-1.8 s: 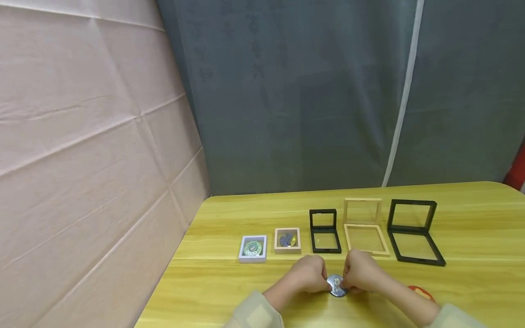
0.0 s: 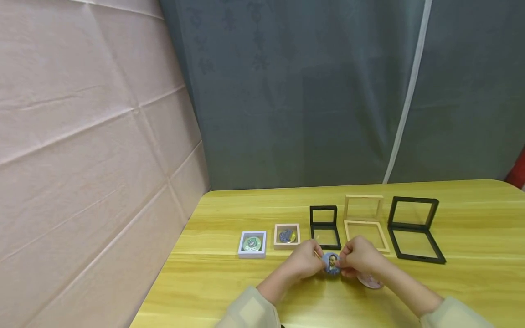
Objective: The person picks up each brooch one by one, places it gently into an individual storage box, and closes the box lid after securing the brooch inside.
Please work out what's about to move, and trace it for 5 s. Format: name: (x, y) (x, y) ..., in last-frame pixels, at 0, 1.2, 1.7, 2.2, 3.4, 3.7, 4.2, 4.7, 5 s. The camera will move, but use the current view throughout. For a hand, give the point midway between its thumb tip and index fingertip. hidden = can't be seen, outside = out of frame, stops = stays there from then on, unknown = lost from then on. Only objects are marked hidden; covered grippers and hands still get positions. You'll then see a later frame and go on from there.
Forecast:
blue portrait brooch: (331, 263) (329, 247) (329, 242) (327, 238) (326, 231) stops
left hand: (324, 266) (324, 250) (323, 244) (322, 240) (320, 233) (320, 232) (319, 232) (319, 237) (319, 238)
right hand: (340, 269) (338, 252) (336, 246) (336, 242) (334, 235) stops

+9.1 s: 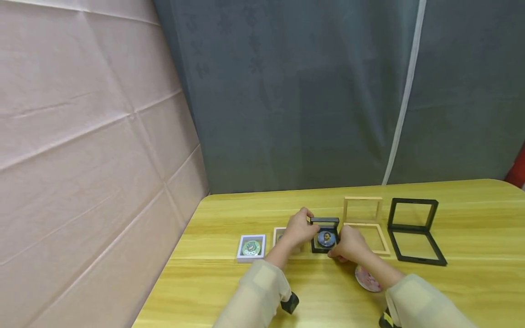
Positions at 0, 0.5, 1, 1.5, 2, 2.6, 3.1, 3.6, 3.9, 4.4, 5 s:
left hand: (317, 223) (317, 227) (317, 228) (318, 233) (318, 239) (321, 246) stops
right hand: (335, 255) (334, 255) (334, 255) (334, 255) (334, 255) (335, 255) (334, 255) (335, 255) (335, 255) (335, 255) (347, 250)

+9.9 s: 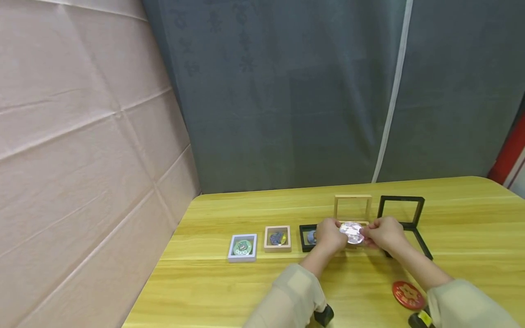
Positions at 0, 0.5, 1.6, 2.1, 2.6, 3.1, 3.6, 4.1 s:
left hand: (343, 238) (344, 237) (349, 237) (350, 237) (351, 239) (350, 239) (338, 218) (346, 209)
right hand: (366, 236) (366, 235) (368, 237) (367, 238) (366, 239) (366, 239) (376, 244) (372, 256)

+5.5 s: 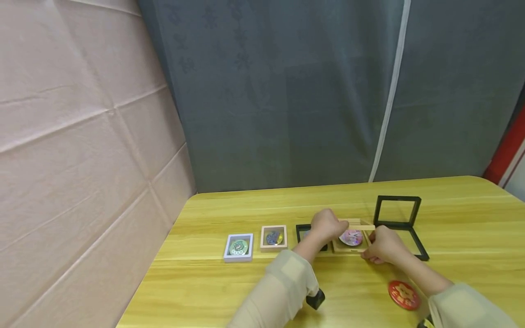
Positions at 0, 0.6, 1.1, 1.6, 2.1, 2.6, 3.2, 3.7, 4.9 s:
left hand: (343, 228) (345, 237) (346, 246) (347, 245) (347, 243) (347, 244) (348, 245) (345, 246) (393, 297)
right hand: (368, 255) (369, 255) (370, 256) (370, 256) (370, 256) (369, 256) (370, 256) (372, 253) (417, 299)

